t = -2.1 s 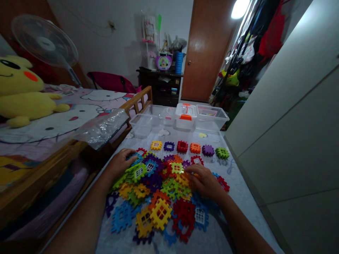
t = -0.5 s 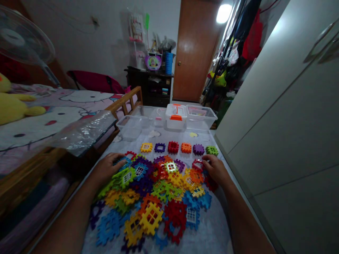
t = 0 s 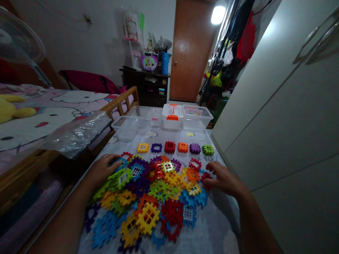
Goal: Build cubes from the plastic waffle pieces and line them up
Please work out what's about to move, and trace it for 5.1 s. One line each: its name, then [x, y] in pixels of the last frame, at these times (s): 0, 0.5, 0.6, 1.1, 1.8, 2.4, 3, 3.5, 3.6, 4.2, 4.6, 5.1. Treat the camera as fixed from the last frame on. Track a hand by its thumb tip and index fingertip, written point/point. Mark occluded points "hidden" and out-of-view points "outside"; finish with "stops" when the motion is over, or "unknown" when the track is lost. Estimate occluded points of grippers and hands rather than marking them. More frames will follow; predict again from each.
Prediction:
red waffle piece: [207, 179] [208, 180] [208, 180] [208, 176] [195, 162] [174, 144] [169, 145] stops
orange waffle piece: [192, 174] [192, 174] [192, 174] [192, 174] [192, 174] [192, 174] [192, 174] [192, 174] [192, 174] [195, 163] [195, 165] [194, 155]
right hand: [205, 177]/[205, 171] [205, 162]/[204, 160] [206, 171]/[207, 167] [208, 182]/[208, 176] [194, 168]/[194, 163] [175, 149]/[172, 141] [170, 152]/[167, 138] [183, 153]/[180, 143] [192, 167]/[186, 159] [196, 161]/[192, 156] [194, 167]/[196, 162] [192, 159]/[193, 151]

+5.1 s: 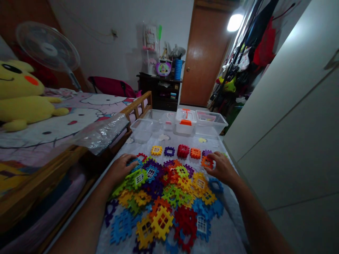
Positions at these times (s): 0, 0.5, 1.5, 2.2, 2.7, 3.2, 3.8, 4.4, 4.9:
orange waffle piece: [207, 162] [195, 151] stops
green waffle piece with white window: [139, 179] [139, 179] [139, 179] [139, 179] [139, 179] [139, 179] [138, 175] [141, 173] [181, 187]
left hand: [139, 162]/[137, 160] [138, 161]/[138, 159] [136, 153]/[137, 153] [131, 178]/[135, 173] [130, 162]/[131, 161] [131, 164]/[133, 159] [139, 186]/[139, 165] [142, 182]/[145, 159] [175, 197]/[185, 165]
right hand: [205, 167]/[206, 158] [194, 155]/[195, 149] [202, 173]/[199, 170] [200, 174]/[198, 171] [200, 174]/[198, 172] [200, 174]/[198, 171] [200, 174]/[198, 171] [202, 171]/[200, 168] [183, 197]/[180, 174]

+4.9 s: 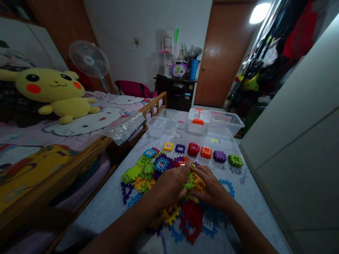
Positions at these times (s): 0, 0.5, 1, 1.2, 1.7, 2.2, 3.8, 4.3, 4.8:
green waffle piece with white window: [189, 182] [190, 181] [189, 179] [190, 179] [190, 180] [188, 182] hidden [157, 143] [156, 145]
left hand: [183, 190]/[193, 161] [185, 191]/[193, 161] [183, 188]/[193, 166] [183, 187]/[195, 167] [185, 189]/[190, 174] [182, 190]/[187, 179] unknown
right hand: [191, 192]/[189, 170] [196, 188]/[191, 171] [191, 190]/[188, 172] [193, 190]/[188, 171] [194, 189]/[188, 173] [192, 190]/[186, 174] [204, 177]/[200, 166] [204, 177]/[200, 166] [222, 167]/[217, 161]

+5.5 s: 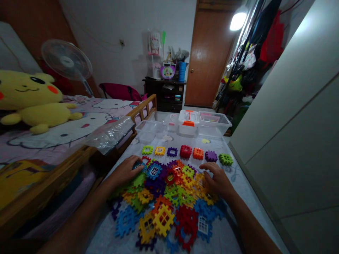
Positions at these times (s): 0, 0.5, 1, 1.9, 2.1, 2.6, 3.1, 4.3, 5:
yellow waffle piece with white window: [201, 182] [201, 182] [200, 178] [202, 180] [203, 178] [204, 175] [204, 179] [204, 181] [204, 178]
right hand: [207, 173]/[200, 170] [202, 183]/[200, 178] [203, 180]/[198, 172] [204, 176]/[203, 179] [206, 173]/[205, 173] [209, 173]/[207, 173] [206, 173]/[204, 173] [205, 185]/[202, 180] [203, 183]/[205, 173]

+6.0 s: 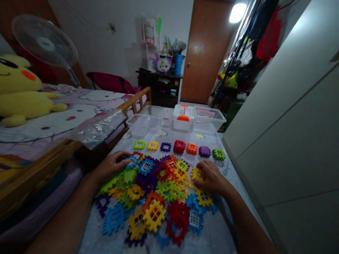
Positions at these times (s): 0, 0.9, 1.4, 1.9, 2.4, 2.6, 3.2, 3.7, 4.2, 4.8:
yellow waffle piece with white window: [198, 174] [196, 174] [186, 175] [186, 177] [161, 146] [152, 143] stops
left hand: [132, 160]/[132, 157] [133, 156]/[130, 152] [182, 190]/[184, 166] [181, 187]/[187, 171] [158, 155]/[161, 144] [149, 149]/[153, 140] [149, 153]/[154, 140] [146, 160]/[147, 150] [132, 160]/[130, 158] [128, 161]/[127, 159]
right hand: [196, 181]/[197, 172] [196, 181]/[196, 170] [187, 184]/[185, 169] [185, 186]/[184, 169] [194, 172]/[193, 156] [195, 169]/[194, 156] [197, 168]/[195, 158] [206, 165]/[203, 165] [193, 172]/[187, 164] [192, 177]/[186, 170]

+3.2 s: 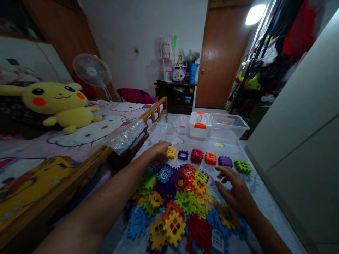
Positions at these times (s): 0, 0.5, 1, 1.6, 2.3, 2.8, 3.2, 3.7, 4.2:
green waffle piece with white window: [201, 176] [201, 176] [201, 176] [204, 181] [212, 177] [219, 179] [216, 182] [220, 179] [223, 181]
left hand: [167, 160]/[171, 148] [165, 167]/[166, 158] [152, 167]/[151, 165] [149, 168]/[148, 165] [147, 168]/[149, 164] [149, 168]/[148, 165] stops
right hand: [218, 181]/[215, 169] [229, 178]/[224, 177] [214, 185]/[206, 175] [212, 190]/[205, 181] [216, 178]/[212, 178] [225, 181]/[218, 177] [222, 194]/[210, 174] [220, 185]/[215, 171] [226, 182]/[218, 169]

